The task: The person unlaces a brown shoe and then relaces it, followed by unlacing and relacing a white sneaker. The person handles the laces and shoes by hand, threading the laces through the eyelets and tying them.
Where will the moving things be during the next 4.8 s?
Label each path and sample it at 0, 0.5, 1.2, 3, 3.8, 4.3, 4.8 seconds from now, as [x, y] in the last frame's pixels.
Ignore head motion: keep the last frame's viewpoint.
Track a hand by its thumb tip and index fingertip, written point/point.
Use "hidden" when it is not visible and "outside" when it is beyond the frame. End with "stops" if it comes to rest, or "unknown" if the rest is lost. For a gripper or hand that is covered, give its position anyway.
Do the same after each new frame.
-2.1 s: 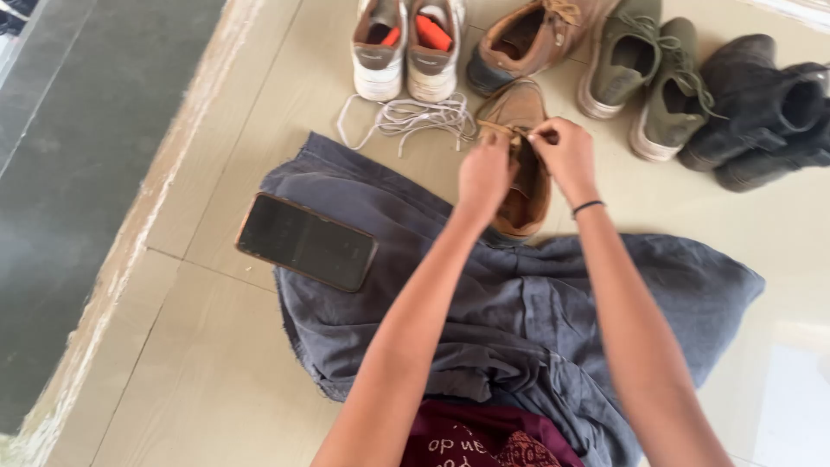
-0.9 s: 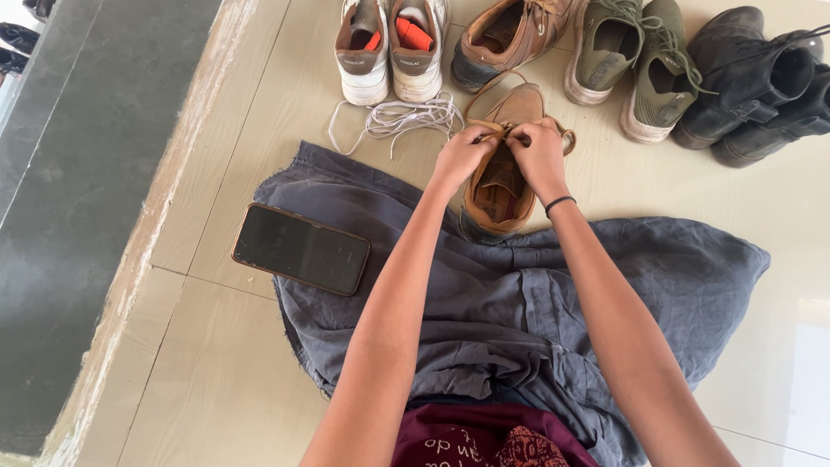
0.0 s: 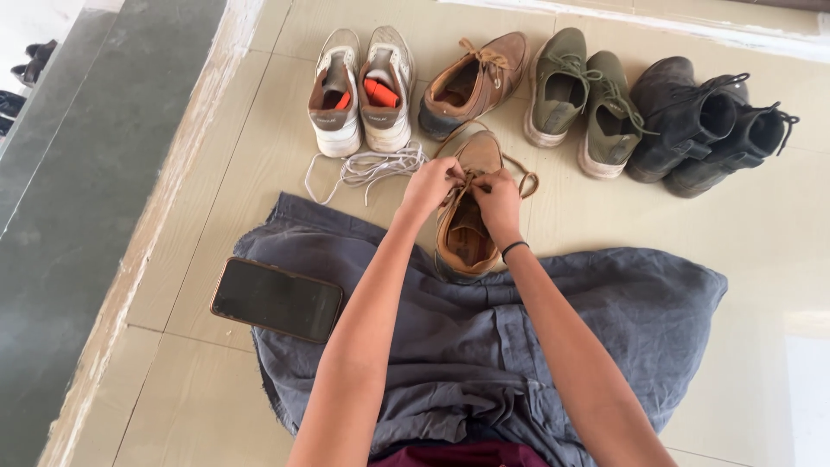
brown leather shoe: [472, 205] [470, 208] [476, 215] [480, 214] [490, 202] stops
brown shoelace: [469, 179] [459, 176] [462, 189] [471, 177] [503, 192] stops
left hand: [457, 183]/[458, 181] [375, 121]/[374, 116] [415, 162]/[434, 156] [455, 8]/[449, 23] [503, 202]/[503, 205] stops
right hand: [472, 188]/[475, 183] [478, 195]/[497, 169] [514, 192]/[514, 186] [499, 222]/[507, 206] [516, 216]/[515, 209] stops

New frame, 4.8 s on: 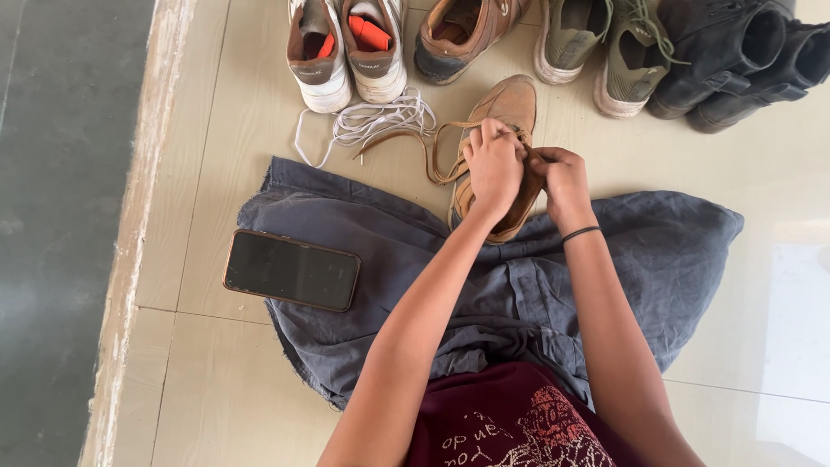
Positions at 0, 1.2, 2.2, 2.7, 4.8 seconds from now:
brown shoelace: [519, 140] [509, 136] [515, 137] [517, 142] [555, 141]
left hand: [520, 153]/[519, 156] [509, 148]/[511, 146] [505, 151]/[509, 144] [511, 158]/[508, 153] [479, 173]/[472, 147]
right hand: [533, 163]/[529, 153] [522, 152]/[522, 149] [530, 151]/[524, 144] [542, 142]/[541, 142] outside

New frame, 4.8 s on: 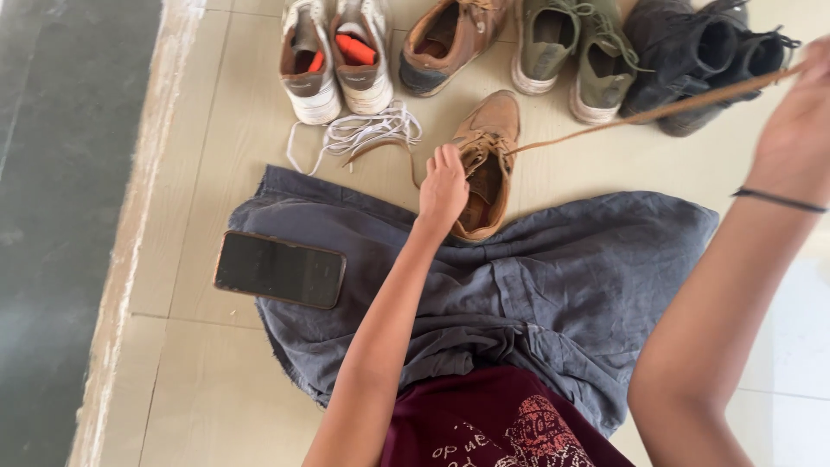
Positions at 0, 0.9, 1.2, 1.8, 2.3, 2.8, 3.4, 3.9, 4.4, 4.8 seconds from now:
brown shoelace: [532, 147] [473, 152] [471, 154] [471, 153] [471, 155] [467, 155] [476, 156] [465, 162] stops
left hand: [464, 180]/[456, 155] [482, 177]/[471, 160] [485, 179]/[469, 164] [475, 161]/[459, 168] [470, 158]/[464, 160] [475, 164]/[463, 167] [470, 171]/[472, 150] [454, 159]/[458, 163] [464, 168]/[458, 166] [468, 170]/[469, 167]
right hand: outside [490, 149]/[483, 147] [487, 153]/[479, 151] [482, 152]/[479, 144] [478, 163]/[473, 152] [478, 163]/[473, 156] [485, 160]/[476, 151] [475, 166]/[473, 159] stops

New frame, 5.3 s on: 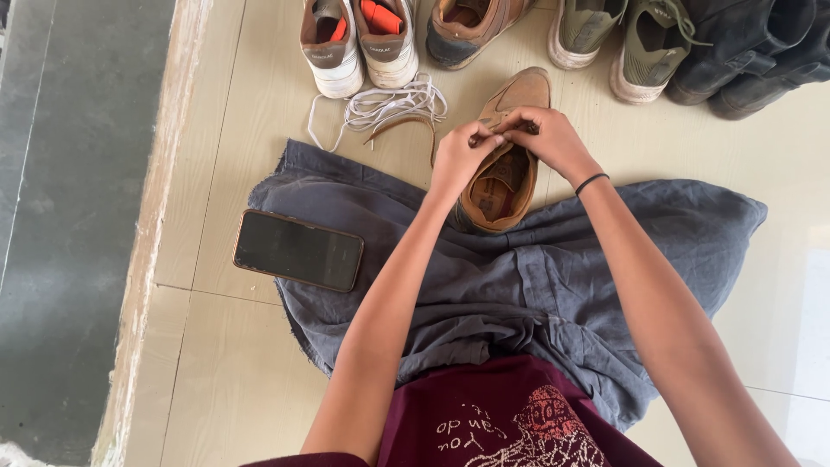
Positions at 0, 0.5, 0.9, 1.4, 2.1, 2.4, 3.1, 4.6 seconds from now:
brown shoelace: [497, 132] [500, 135] [497, 138] [505, 133] [503, 123] [489, 113] [538, 104] [539, 116]
left hand: [503, 138]/[492, 140] [496, 138]/[493, 135] [486, 143]/[477, 135] [448, 66]/[439, 58] [482, 126]/[477, 124] [412, 54]/[404, 49] outside [535, 113]/[535, 113]
right hand: [507, 135]/[503, 130] [507, 144]/[502, 139] [507, 139]/[503, 133] [529, 117]/[514, 122] [520, 157]/[548, 129] [527, 149]/[544, 133] outside [548, 127]/[542, 123]

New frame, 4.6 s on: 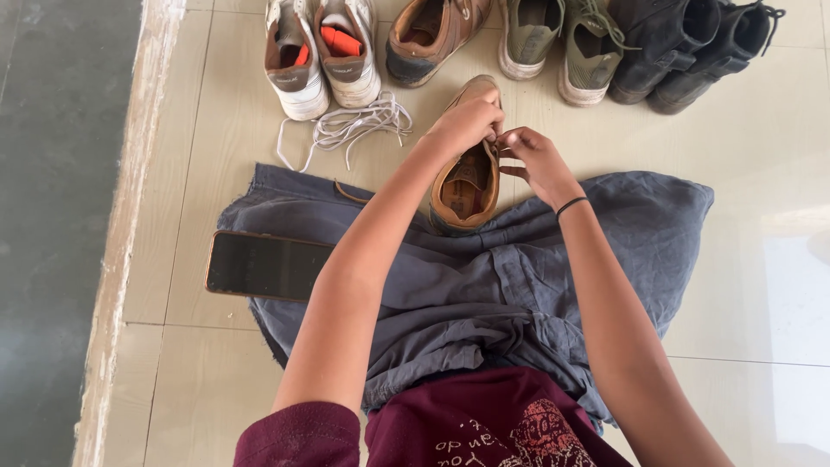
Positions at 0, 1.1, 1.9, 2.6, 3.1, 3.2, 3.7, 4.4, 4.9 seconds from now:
brown shoelace: [494, 137] [495, 143] [495, 146] [494, 149] [495, 150] [494, 147] [485, 144] [493, 140] [518, 124]
left hand: [491, 135]/[491, 135] [492, 143]/[492, 137] [496, 141]/[494, 123] [503, 142]/[494, 131] [492, 148]/[495, 127] [490, 148]/[497, 124] [479, 139]/[497, 126] [498, 173]/[493, 135] [492, 169]/[479, 113]
right hand: [504, 146]/[498, 143] [500, 146]/[501, 145] [502, 152]/[501, 147] [502, 156]/[501, 150] [501, 154]/[503, 153] [500, 155]/[501, 152] [496, 157]/[494, 150] [513, 153]/[510, 145] [656, 98]/[648, 98]

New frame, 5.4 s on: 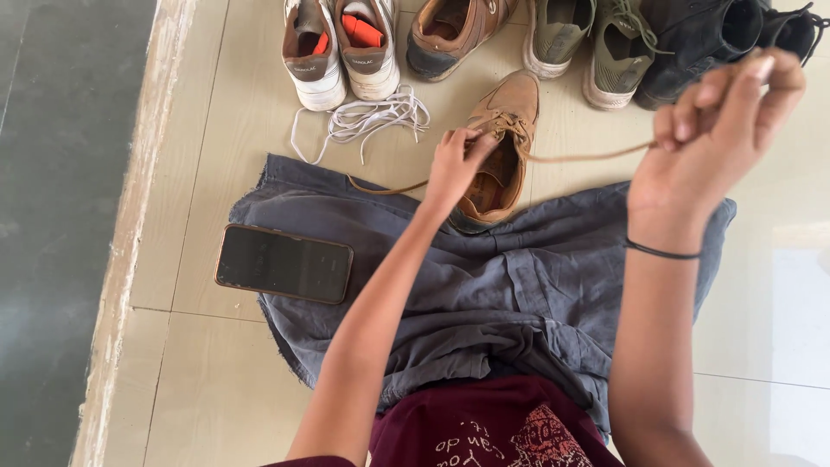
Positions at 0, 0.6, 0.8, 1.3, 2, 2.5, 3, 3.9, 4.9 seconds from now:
brown shoelace: [545, 156] [528, 143] [520, 136] [544, 145] [502, 137] [501, 142] [490, 140] [490, 139] [492, 131]
left hand: [491, 144]/[477, 132] [493, 152]/[485, 131] [491, 157]/[484, 137] [492, 158]/[485, 130] [490, 159]/[488, 137] [496, 157]/[485, 140] [485, 144]/[479, 144] [487, 145]/[480, 145] [457, 140]/[463, 122]
right hand: [764, 74]/[751, 79] [553, 119]/[560, 105] [529, 131]/[530, 127] [770, 22]/[758, 28] [509, 136]/[509, 130] [506, 139]/[504, 137] [499, 140]/[496, 137] [498, 139]/[495, 139] [510, 169]/[529, 126]

